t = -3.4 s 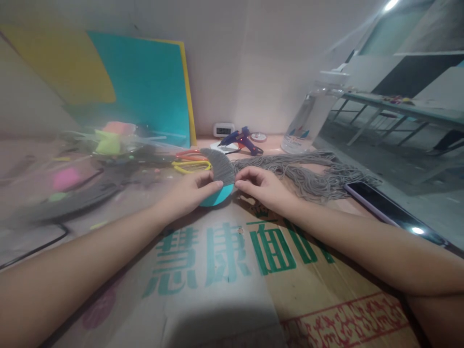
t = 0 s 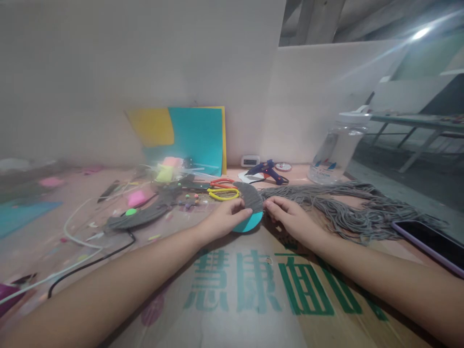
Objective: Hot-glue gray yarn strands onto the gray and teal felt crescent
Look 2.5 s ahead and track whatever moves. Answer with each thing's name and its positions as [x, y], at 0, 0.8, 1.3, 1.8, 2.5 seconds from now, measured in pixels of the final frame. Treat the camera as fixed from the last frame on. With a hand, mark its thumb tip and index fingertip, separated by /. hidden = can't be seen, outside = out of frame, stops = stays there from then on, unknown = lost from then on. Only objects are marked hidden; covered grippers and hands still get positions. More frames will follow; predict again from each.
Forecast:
right hand: [264, 203]/[266, 213] [270, 202]/[269, 198] [261, 212]/[257, 200] [262, 208]/[260, 212] [263, 206]/[263, 210]

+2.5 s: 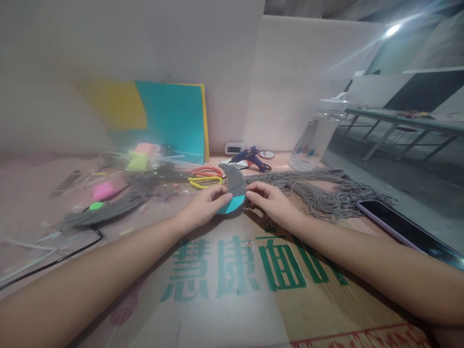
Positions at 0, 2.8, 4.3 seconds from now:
gray yarn strand: [247, 195] [252, 207] [247, 194]
right hand: [245, 193]/[245, 196] [270, 218]/[255, 209] [245, 192]/[248, 199]

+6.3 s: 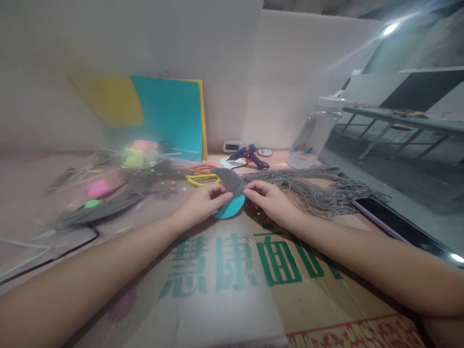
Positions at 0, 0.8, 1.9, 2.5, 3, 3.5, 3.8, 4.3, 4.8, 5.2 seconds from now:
gray and teal felt crescent: [235, 192] [232, 193] [232, 189] [230, 187] [220, 178] [224, 180] stops
blue hot glue gun: [247, 154] [247, 154] [247, 154] [245, 151] [273, 167] [266, 190] stops
gray yarn strand: [245, 192] [253, 194] [247, 208] stops
left hand: [233, 194]/[225, 201] [226, 179]/[230, 193] [231, 195]/[229, 193] [230, 194]/[228, 194] [220, 182]/[217, 193] stops
right hand: [242, 190]/[244, 196] [254, 194]/[252, 195] [264, 166]/[262, 156] [243, 160]/[246, 157] [263, 175]/[266, 179] [257, 197]/[263, 194] stops

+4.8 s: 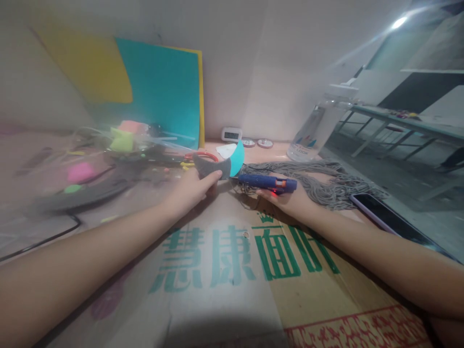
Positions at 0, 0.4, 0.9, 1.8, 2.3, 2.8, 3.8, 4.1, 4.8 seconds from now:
gray and teal felt crescent: [223, 168] [224, 168] [225, 169] [226, 171] [226, 173] [227, 175] [231, 178] [233, 181] [228, 169]
blue hot glue gun: [268, 184] [269, 182] [270, 180] [271, 178] [273, 177] [274, 177] [294, 144] [276, 130] [248, 141]
left hand: [220, 173]/[211, 187] [221, 172]/[212, 185] [221, 174]/[213, 186] [223, 175]/[214, 188] [224, 177]/[218, 186] [225, 178]/[220, 184] [227, 181]/[216, 191] [229, 184]/[221, 191] [225, 174]/[217, 190]
right hand: [255, 191]/[264, 190] [256, 190]/[264, 189] [256, 188]/[265, 188] [258, 185]/[265, 184] [259, 183]/[268, 183] [259, 184]/[267, 182] [284, 148]/[276, 161] [268, 136]/[266, 140] [251, 146]/[255, 144]

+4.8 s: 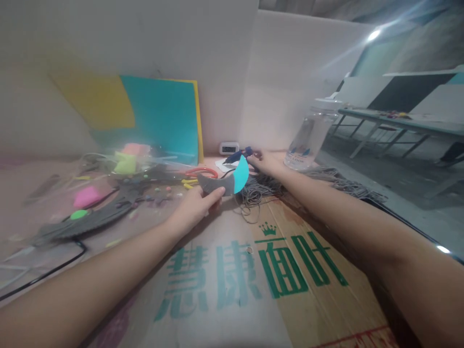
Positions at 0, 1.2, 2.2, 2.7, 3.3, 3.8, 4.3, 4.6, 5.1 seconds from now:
gray and teal felt crescent: [227, 185] [232, 191] [238, 200] [246, 214] [229, 185] [243, 195] [233, 184] [234, 187] [231, 184]
gray yarn strand: [250, 212] [240, 205] [250, 182] [256, 197] [252, 185] [253, 189] [244, 192] stops
left hand: [224, 189]/[217, 205] [228, 196]/[222, 202] [234, 204]/[229, 206] [237, 217]/[239, 211] [225, 189]/[218, 202] [231, 193]/[232, 196] [230, 196]/[224, 200] stops
right hand: [248, 158]/[251, 156] [242, 209]/[239, 207] [256, 179]/[253, 181] [255, 190]/[257, 191] [256, 179]/[251, 179] [253, 182]/[256, 193] [243, 192]/[241, 197] [243, 192]/[242, 200] [249, 186]/[248, 188]

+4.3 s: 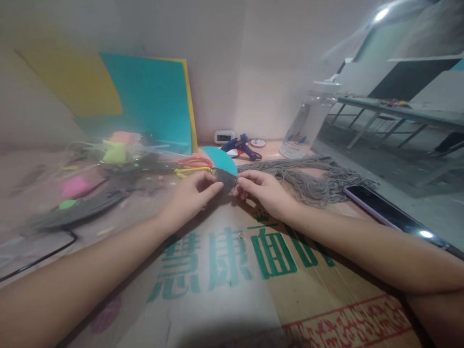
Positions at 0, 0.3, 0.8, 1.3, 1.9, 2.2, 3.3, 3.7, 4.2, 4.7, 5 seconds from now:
gray and teal felt crescent: [226, 171] [227, 174] [224, 171] [224, 171] [226, 174] [229, 175] [229, 180] stops
left hand: [223, 184]/[217, 188] [225, 186]/[218, 190] [223, 183]/[216, 188] [222, 183]/[216, 188] [223, 184]/[217, 189] [224, 186]/[218, 191] [220, 177]/[213, 177] [218, 177]/[218, 184] [218, 178]/[217, 184] [217, 176]/[215, 182] [222, 181]/[213, 178]
right hand: [236, 179]/[234, 184] [236, 179]/[235, 188] [242, 173]/[242, 176] [247, 180]/[244, 178] [240, 175]/[239, 178] [237, 181]/[238, 182] [236, 180]/[239, 186] [234, 183]/[235, 184] [236, 180]/[238, 185] stops

